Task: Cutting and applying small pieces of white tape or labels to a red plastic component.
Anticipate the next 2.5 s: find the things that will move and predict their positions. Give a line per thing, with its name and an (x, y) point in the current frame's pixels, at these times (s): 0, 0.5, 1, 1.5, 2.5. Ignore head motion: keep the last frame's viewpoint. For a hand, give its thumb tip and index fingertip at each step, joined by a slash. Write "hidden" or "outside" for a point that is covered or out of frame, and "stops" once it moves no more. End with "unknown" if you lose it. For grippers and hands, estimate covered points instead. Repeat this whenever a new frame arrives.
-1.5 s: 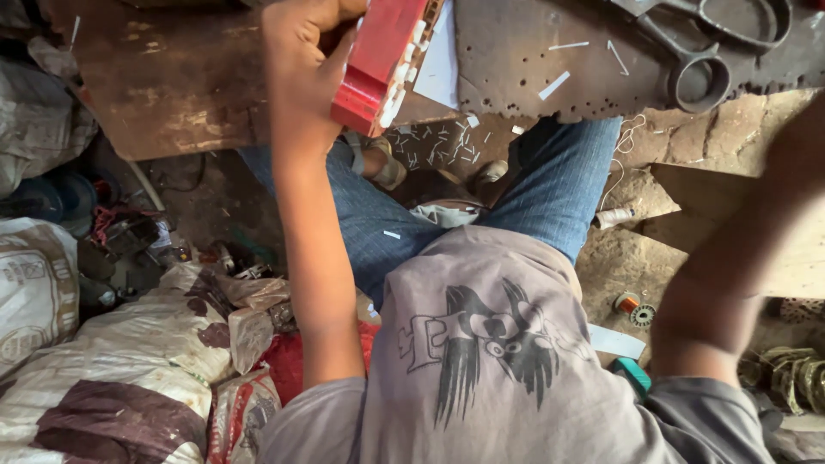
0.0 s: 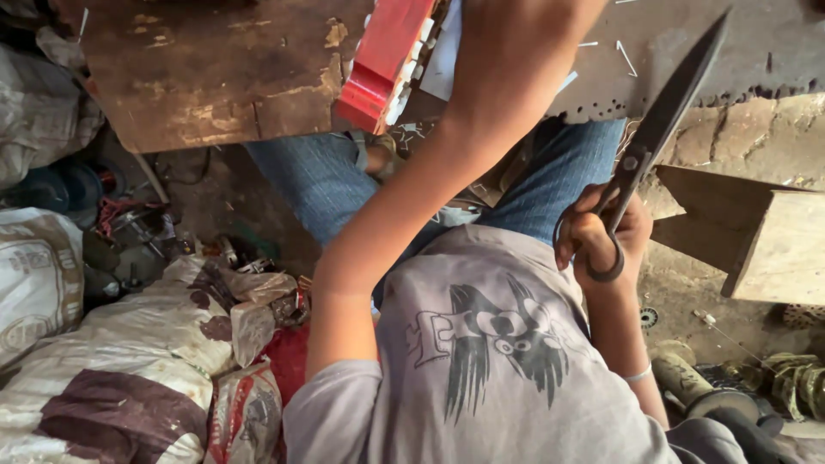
large dark metal scissors: (635, 157) (579, 191) (571, 195) (572, 207) (569, 195)
small white piece of tape: hidden (597, 57) (594, 78) (563, 61) (577, 82)
right hand: (579, 222)/(585, 206) (586, 281)/(594, 164) (550, 275)/(596, 174) (556, 282)/(591, 188) (554, 267)/(579, 181)

